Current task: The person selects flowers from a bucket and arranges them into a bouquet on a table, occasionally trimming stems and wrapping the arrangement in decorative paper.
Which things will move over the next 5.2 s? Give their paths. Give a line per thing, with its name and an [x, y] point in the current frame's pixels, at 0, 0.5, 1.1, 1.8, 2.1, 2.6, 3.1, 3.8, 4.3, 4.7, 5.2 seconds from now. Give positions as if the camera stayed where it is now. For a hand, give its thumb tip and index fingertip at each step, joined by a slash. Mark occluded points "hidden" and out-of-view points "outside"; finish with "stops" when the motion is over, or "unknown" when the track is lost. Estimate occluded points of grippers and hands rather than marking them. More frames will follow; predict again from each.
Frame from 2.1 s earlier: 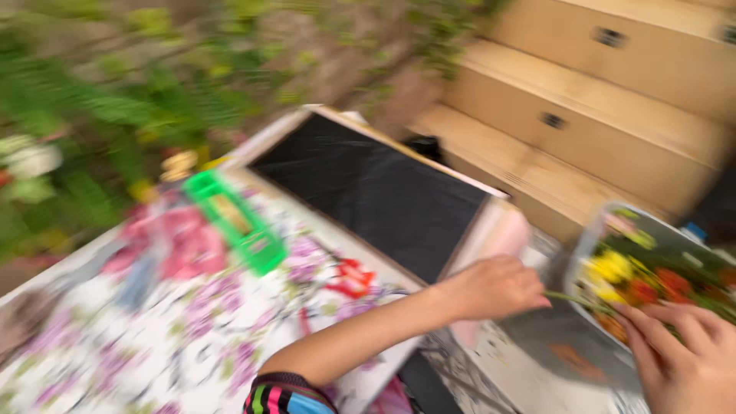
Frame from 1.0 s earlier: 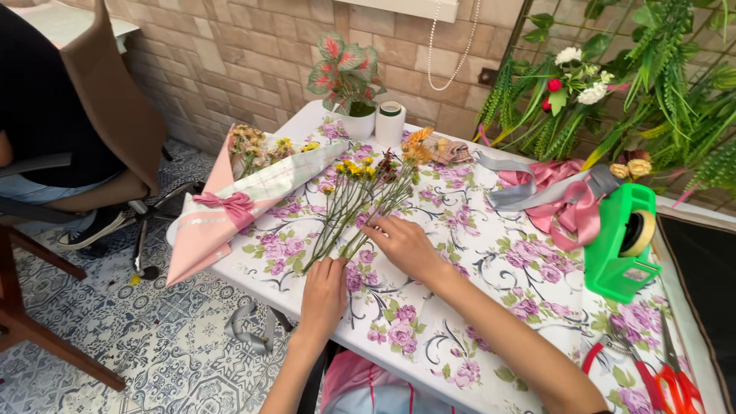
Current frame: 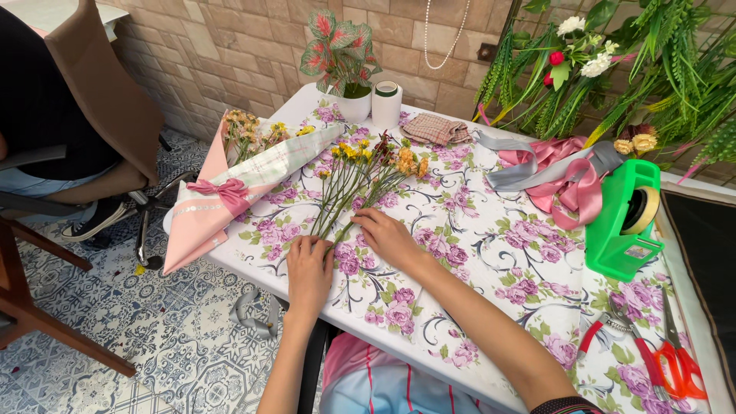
left hand: [330, 253]/[329, 249] [341, 250]/[338, 242] [580, 327]/[590, 314] outside outside outside outside outside outside outside outside
right hand: [364, 231]/[353, 223] [370, 231]/[361, 221] [640, 341]/[648, 342] outside outside outside outside outside unknown

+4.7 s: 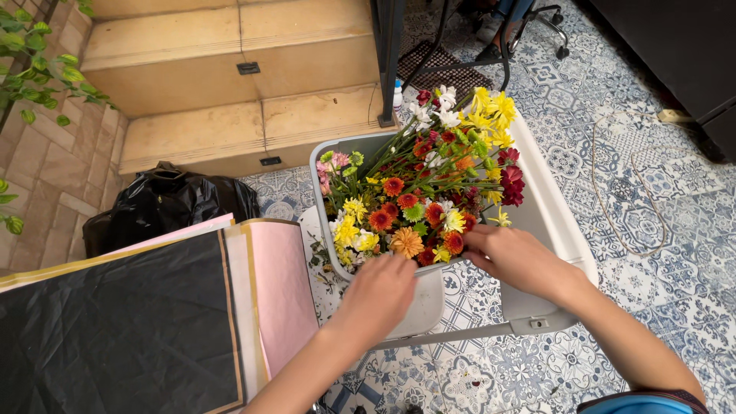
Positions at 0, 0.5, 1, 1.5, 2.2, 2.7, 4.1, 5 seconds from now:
red-orange chrysanthemum stem: [393, 204] [393, 204] [393, 204] [393, 204] [393, 204] [393, 204] [387, 199] [415, 194]
left hand: [412, 279]/[412, 276] [415, 248]/[405, 234] [390, 248]/[379, 249] [384, 252]/[379, 253] [349, 235]/[362, 233] [336, 230]/[357, 232] [349, 207]/[352, 200] [401, 242]/[391, 219]
right hand: [471, 253]/[471, 254] [448, 256]/[450, 258] [438, 246]/[444, 250] [395, 249]/[391, 249] [406, 232]/[406, 229] [400, 228]/[384, 230] [412, 215]/[404, 215] [407, 210]/[396, 211]

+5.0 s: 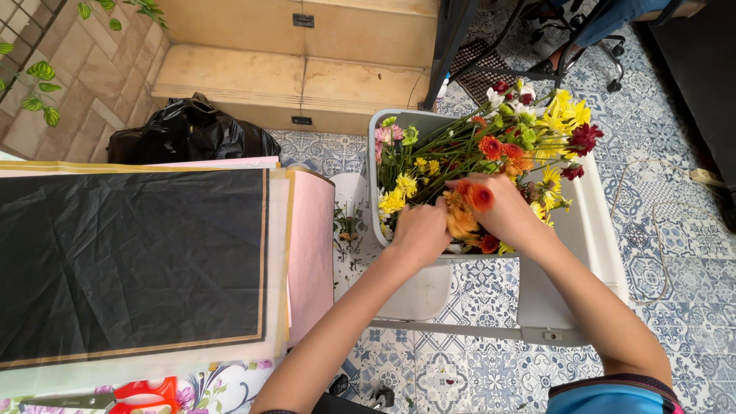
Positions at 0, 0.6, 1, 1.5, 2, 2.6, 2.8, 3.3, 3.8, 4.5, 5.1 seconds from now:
red-orange chrysanthemum stem: [474, 184] [455, 177] [460, 166] [481, 156] [481, 150] [467, 144] [447, 148] [445, 142] [442, 156] [477, 164] [496, 173]
left hand: [449, 227]/[441, 202] [440, 199]/[432, 185] [438, 214]/[426, 183] [447, 219]/[435, 199] [413, 225]/[414, 225] [440, 203]/[444, 190] [431, 200]/[431, 184] [435, 190]/[436, 178] [440, 179]/[444, 174] [461, 191]/[452, 144] [458, 208]/[457, 148]
right hand: [468, 196]/[454, 195] [452, 217]/[449, 211] [459, 201]/[461, 201] [464, 184]/[460, 179] [475, 172]/[466, 170] [469, 176]/[463, 165] [477, 180]/[488, 153] [459, 203]/[455, 192] [447, 192]/[456, 192] [454, 201]/[466, 186] [461, 195]/[458, 189]

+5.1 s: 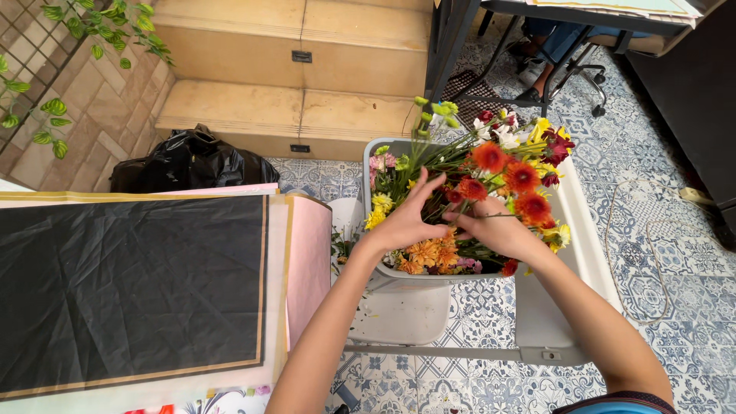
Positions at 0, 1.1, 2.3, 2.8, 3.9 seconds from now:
red-orange chrysanthemum stem: [483, 198] [413, 138] [422, 113] [468, 149] [439, 176]
left hand: [448, 231]/[445, 175] [432, 211]/[439, 213] [427, 169]/[433, 173] [430, 232]/[435, 230] [392, 259]/[391, 257]
right hand: [451, 219]/[449, 213] [454, 237]/[448, 233] [454, 198]/[444, 197] [464, 207]/[453, 206] [458, 211]/[458, 175]

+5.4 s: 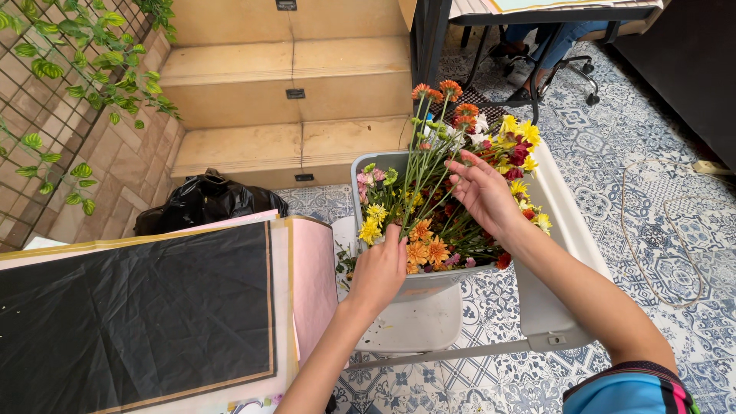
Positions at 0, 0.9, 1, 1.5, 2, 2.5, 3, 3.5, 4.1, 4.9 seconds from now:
red-orange chrysanthemum stem: [428, 163] [529, 243] [539, 241] [557, 284] [571, 309] [600, 318] [446, 413] outside hidden hidden
left hand: [402, 241]/[402, 242] [420, 249]/[412, 240] [408, 243]/[405, 225] [426, 238]/[429, 222] [420, 234]/[420, 221] [399, 248]/[414, 228] [328, 350]/[330, 330] outside unknown
right hand: [460, 170]/[460, 156] [445, 253]/[446, 238] [461, 251]/[458, 228] [494, 249]/[485, 227] [495, 277]/[483, 260] [507, 282]/[496, 267] [523, 228]/[526, 241] outside unknown

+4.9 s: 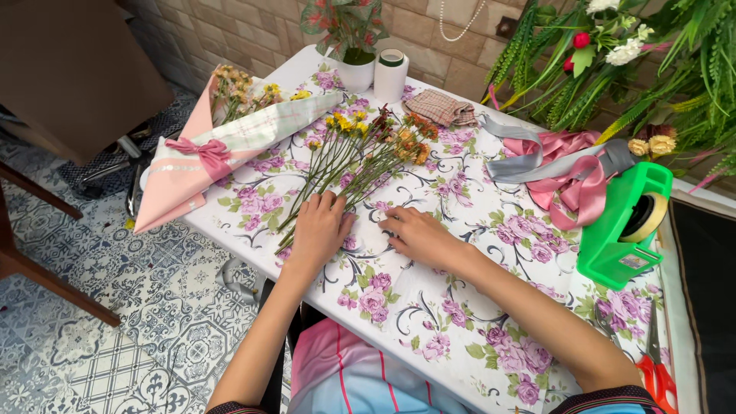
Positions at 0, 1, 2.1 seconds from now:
folded pink plaid cloth: [439, 109] [459, 106] [460, 97]
left hand: [351, 216]/[341, 203] [441, 108]/[446, 101] [435, 103]/[448, 97]
right hand: [393, 239]/[382, 226] [485, 143]/[482, 127] [452, 121]/[463, 97]

